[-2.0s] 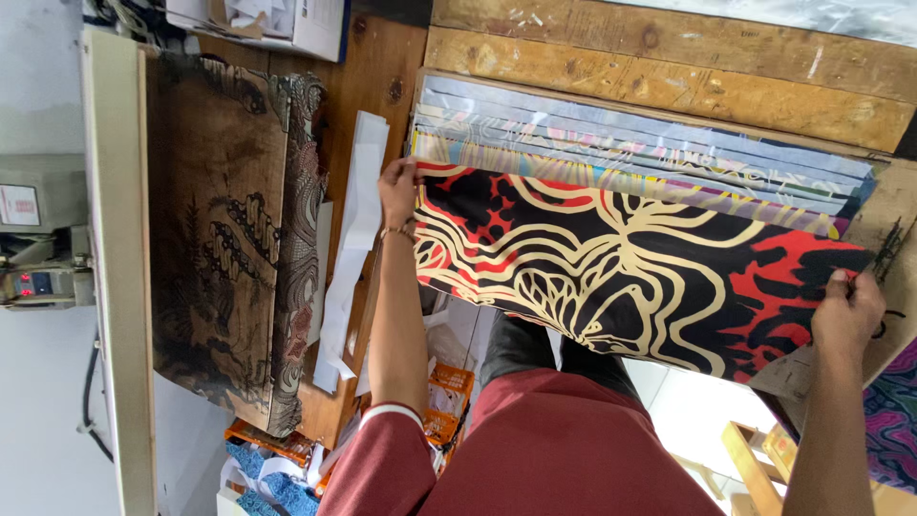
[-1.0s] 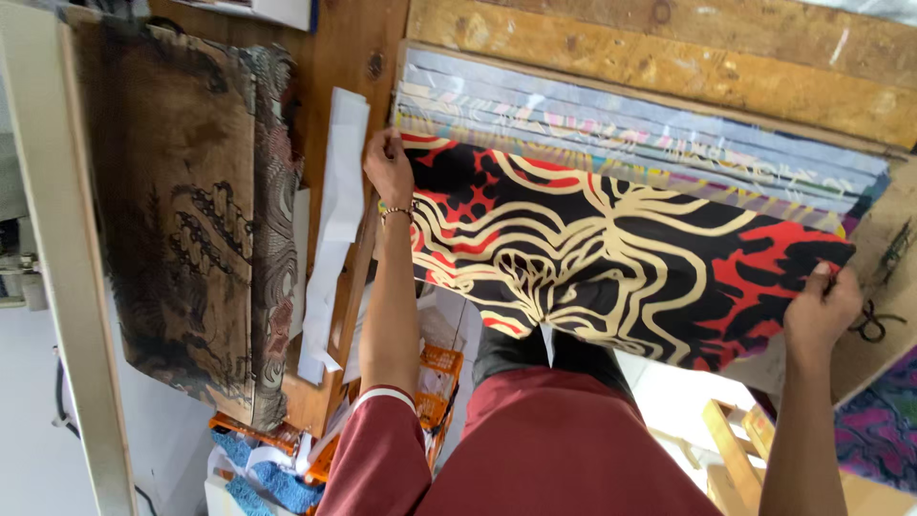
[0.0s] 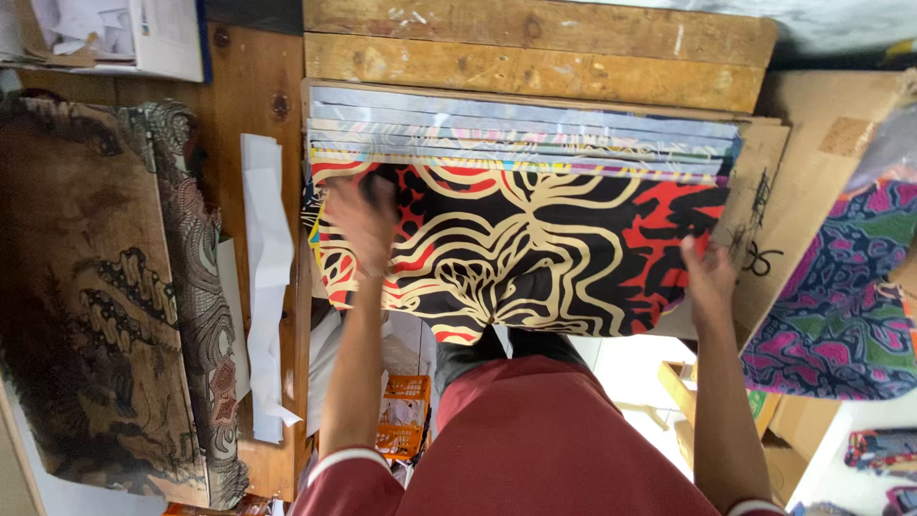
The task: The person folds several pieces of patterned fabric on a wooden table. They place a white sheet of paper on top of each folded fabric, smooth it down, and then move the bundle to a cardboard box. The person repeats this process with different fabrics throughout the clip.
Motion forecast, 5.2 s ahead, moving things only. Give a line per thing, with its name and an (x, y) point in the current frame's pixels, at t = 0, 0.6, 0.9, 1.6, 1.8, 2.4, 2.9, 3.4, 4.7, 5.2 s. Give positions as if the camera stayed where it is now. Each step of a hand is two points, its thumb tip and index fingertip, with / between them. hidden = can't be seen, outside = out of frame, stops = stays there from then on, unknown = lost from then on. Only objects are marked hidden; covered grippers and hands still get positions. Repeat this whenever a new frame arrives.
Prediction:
black, red and cream patterned fabric: (516, 251) (505, 248) (506, 251) (507, 237) (487, 222) (487, 222) (480, 226) (488, 222) (496, 217) (486, 212)
purple and yellow patterned fabric: (573, 171) (573, 171) (573, 171) (573, 171) (573, 171) (555, 290) (547, 291) (555, 284) (555, 300) (650, 191)
left hand: (386, 187)/(347, 173) (473, 244)/(447, 202) (468, 247)/(447, 199) (468, 256)/(448, 203) (428, 262)/(410, 251) (440, 302)/(439, 305) (438, 299)/(442, 301) (426, 286)/(427, 285) (455, 293)/(441, 293) (428, 233)/(406, 202)
right hand: (688, 244)/(694, 242) (599, 340)/(605, 307) (651, 318)/(646, 296) (659, 277)/(639, 267) (621, 300)/(642, 282) (634, 313)/(637, 300) (654, 313)/(656, 307) (662, 297)/(661, 288) (559, 291)/(569, 285) (614, 160)/(620, 157)

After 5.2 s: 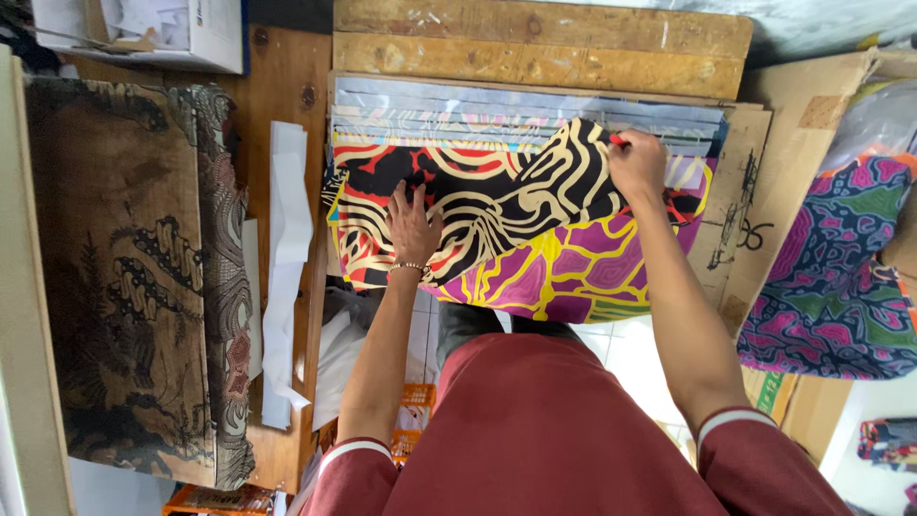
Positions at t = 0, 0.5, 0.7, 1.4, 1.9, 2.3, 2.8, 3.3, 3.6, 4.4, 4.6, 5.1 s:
black, red and cream patterned fabric: (494, 198) (512, 224) (508, 229) (514, 229) (507, 239) (507, 242) (523, 236) (521, 233) (527, 231) (529, 233) (515, 234) (490, 208)
left hand: (440, 211)/(421, 182) (442, 218)/(422, 182) (444, 224)/(424, 188) (468, 300)/(468, 287) (480, 331)/(475, 298) (473, 257)/(450, 226) (426, 205)/(392, 183) (398, 196)/(363, 179) (392, 193)/(351, 177) (405, 176)/(376, 148) (402, 172)/(372, 147) (474, 210)/(449, 180)
right hand: (613, 142)/(618, 139) (658, 303)/(649, 297) (638, 321)/(634, 324) (674, 304)/(674, 297) (654, 306)/(656, 308) (679, 214)/(699, 226) (702, 200)/(706, 193) (695, 185)/(699, 176) (696, 183)/(700, 161) (702, 180)/(711, 176) (710, 180)/(716, 182) (600, 229)/(626, 201)

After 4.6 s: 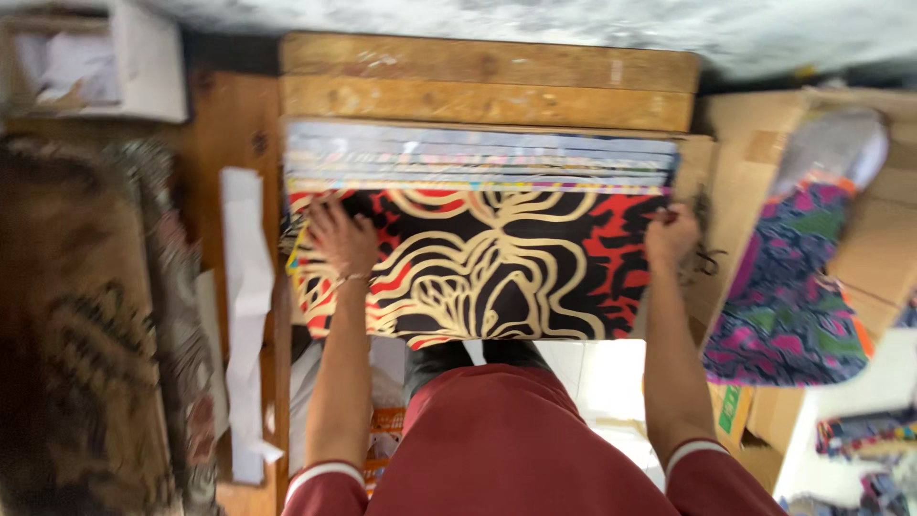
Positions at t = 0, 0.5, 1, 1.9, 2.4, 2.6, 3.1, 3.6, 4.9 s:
long white paper strip: (248, 322) (248, 322) (248, 322) (249, 335) (263, 327) (261, 328) (235, 353) (228, 360) (252, 313)
left hand: (360, 215)/(326, 192) (437, 250)/(408, 221) (372, 287)/(332, 266) (252, 450)/(237, 449) (261, 454)/(269, 451) (259, 458)/(263, 460) (238, 473)/(250, 467) (252, 457)/(261, 450) (275, 437)/(284, 442)
right hand: (663, 206)/(669, 208) (562, 264)/(585, 235) (566, 286)/(595, 255) (254, 304)/(250, 284) (255, 284)/(251, 264) (258, 282)/(245, 260) (249, 356)/(224, 342) (239, 472)/(230, 459) (215, 311)/(212, 307)

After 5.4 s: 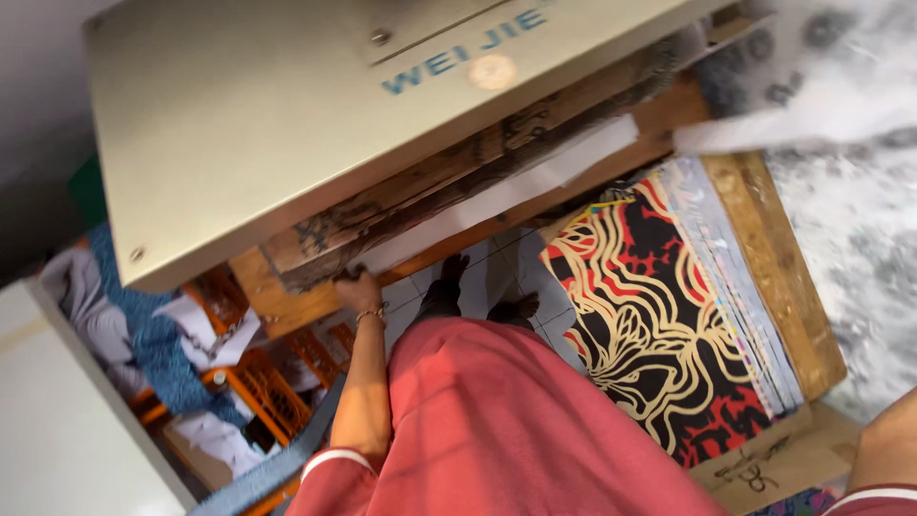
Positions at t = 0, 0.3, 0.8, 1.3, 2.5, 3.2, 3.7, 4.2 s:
long white paper strip: (634, 233) (735, 264) outside (770, 394) (694, 318) (678, 304) (708, 315) (694, 323)
left hand: (363, 268)/(360, 277) (425, 267)/(406, 269) (845, 295)/(883, 315) (688, 248)/(685, 234) (608, 186)/(611, 173) (617, 181)/(610, 169) (623, 161)/(623, 161) (619, 184)/(615, 173)

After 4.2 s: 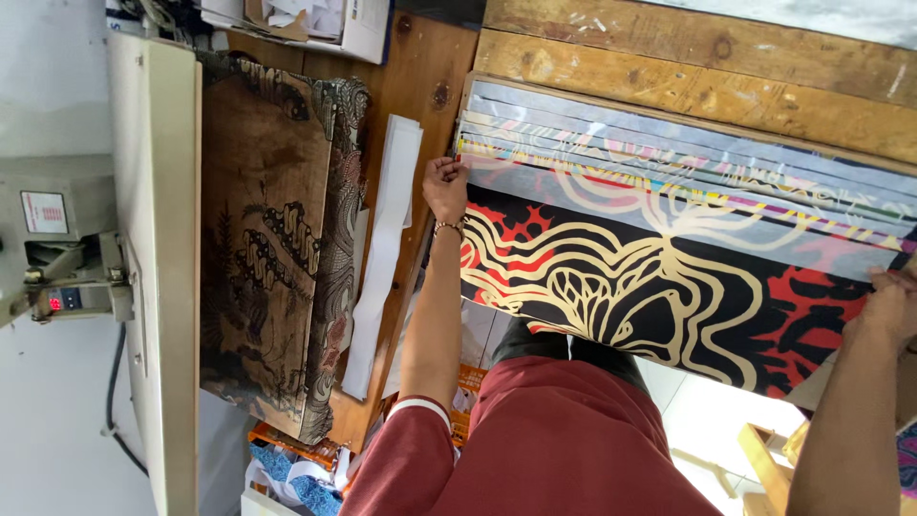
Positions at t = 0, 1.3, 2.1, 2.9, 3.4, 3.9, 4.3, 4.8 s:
navy, pink and green patterned fabric: (907, 459) (907, 459) (907, 459) (907, 459) outside outside outside outside
left hand: (465, 164)/(452, 159) (465, 157)/(449, 159) (562, 217)/(540, 181) (661, 301)/(649, 253) (798, 428)/(783, 384) (780, 416)/(761, 379) outside/(893, 396) outside
right hand: (868, 259)/(896, 252) (883, 258)/outside (733, 250)/(789, 231) (911, 360)/outside outside outside outside outside

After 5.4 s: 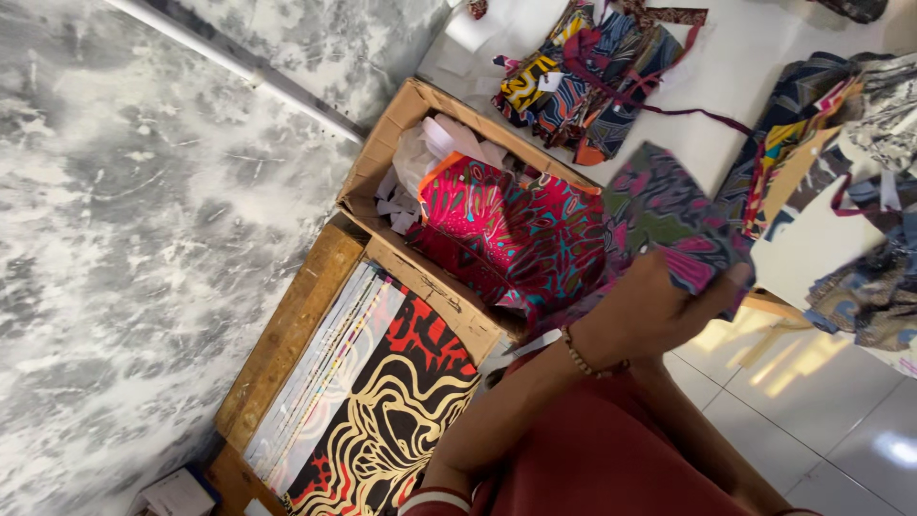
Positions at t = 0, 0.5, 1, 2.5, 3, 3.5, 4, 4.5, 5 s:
navy, pink and green patterned fabric: (666, 229) (708, 257) (475, 423) outside (395, 447) (399, 405) (403, 386) stops
left hand: (739, 277)/(714, 290) (610, 276)/(604, 287) (299, 487)/(327, 495) outside outside (288, 510)/outside (300, 481)/(295, 489) (293, 480)/(289, 490) (316, 506)/outside
right hand: (633, 283)/(659, 274) (837, 332)/(841, 319) unknown

